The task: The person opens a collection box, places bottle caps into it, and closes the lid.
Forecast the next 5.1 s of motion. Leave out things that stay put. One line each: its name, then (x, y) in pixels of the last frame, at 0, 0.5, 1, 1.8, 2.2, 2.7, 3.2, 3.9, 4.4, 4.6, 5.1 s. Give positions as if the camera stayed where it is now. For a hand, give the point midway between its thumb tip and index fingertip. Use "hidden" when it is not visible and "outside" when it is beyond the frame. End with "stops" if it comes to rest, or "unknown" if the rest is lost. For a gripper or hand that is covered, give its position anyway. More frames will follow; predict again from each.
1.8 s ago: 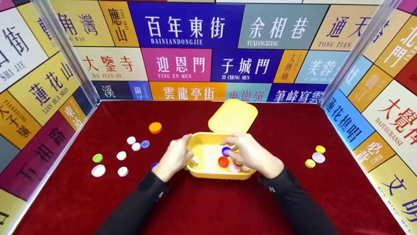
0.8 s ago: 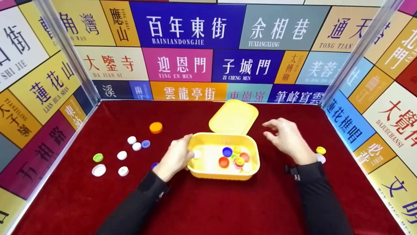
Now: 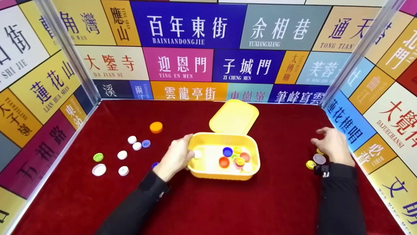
yellow bottle cap: (319, 151) hidden hidden hidden (282, 133) (249, 138) (226, 160) (220, 170) stops
right hand: (318, 133) (320, 142) (320, 146) (301, 137) (280, 130) (247, 136) (225, 159) (227, 157) (236, 145) (245, 138) (281, 127)

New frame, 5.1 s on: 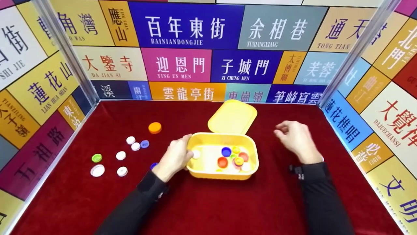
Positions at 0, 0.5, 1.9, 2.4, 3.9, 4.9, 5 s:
translucent white bottle cap: (321, 158) (321, 158) (301, 146) (273, 135) (224, 164) stops
right hand: (279, 127) (311, 138) (301, 139) (271, 130) (225, 155) (271, 138) (280, 139)

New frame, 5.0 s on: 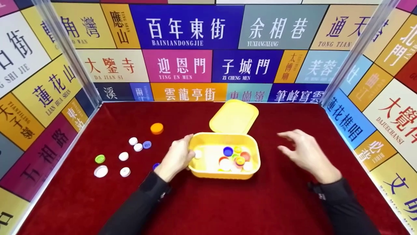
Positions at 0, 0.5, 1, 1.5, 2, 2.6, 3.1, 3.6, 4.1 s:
yellow bottle cap: (311, 162) (311, 162) (309, 161) (298, 154) (256, 140) (235, 151) stops
right hand: (282, 138) (306, 155) (309, 159) (296, 151) (255, 139) (235, 148) (238, 142) (244, 136) (252, 136)

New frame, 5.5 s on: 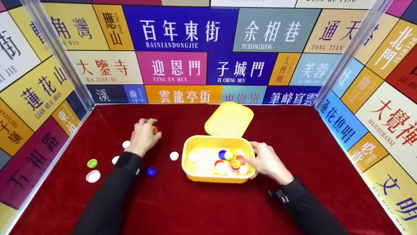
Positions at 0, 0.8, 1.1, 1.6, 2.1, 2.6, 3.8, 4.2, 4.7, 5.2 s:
large orange bottle cap: (154, 130) (155, 132) (162, 132) (186, 139) (206, 157) (210, 163) stops
small white bottle cap: (174, 156) (174, 156) (174, 156) (174, 156) (174, 156) (174, 156) (174, 156) (174, 156) (173, 154) (173, 144)
left hand: (163, 124) (163, 129) (171, 128) (197, 137) (215, 156) (220, 158) (190, 135) (183, 146) (181, 151) (181, 142)

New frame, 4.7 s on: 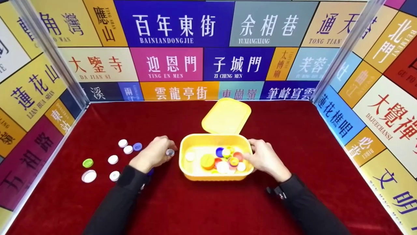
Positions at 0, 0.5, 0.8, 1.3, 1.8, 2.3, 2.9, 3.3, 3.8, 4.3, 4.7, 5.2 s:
small white bottle cap: (170, 152) (170, 142) (183, 142) (203, 157) (198, 171) (198, 171) hidden hidden hidden hidden hidden hidden
left hand: (178, 148) (178, 139) (192, 139) (211, 154) (212, 155) (209, 151) (196, 138) (174, 128) (146, 127) (134, 135) stops

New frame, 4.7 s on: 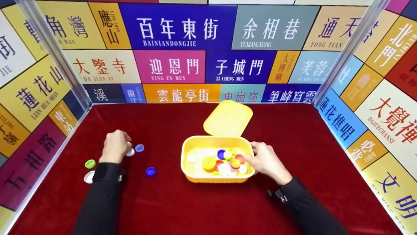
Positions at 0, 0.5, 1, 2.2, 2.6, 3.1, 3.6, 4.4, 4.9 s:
small white bottle cap: hidden hidden (144, 136) (195, 157) (197, 163) stops
left hand: (134, 140) (136, 138) (152, 131) (205, 153) (206, 154) (206, 153) (203, 150) (180, 133) (162, 137)

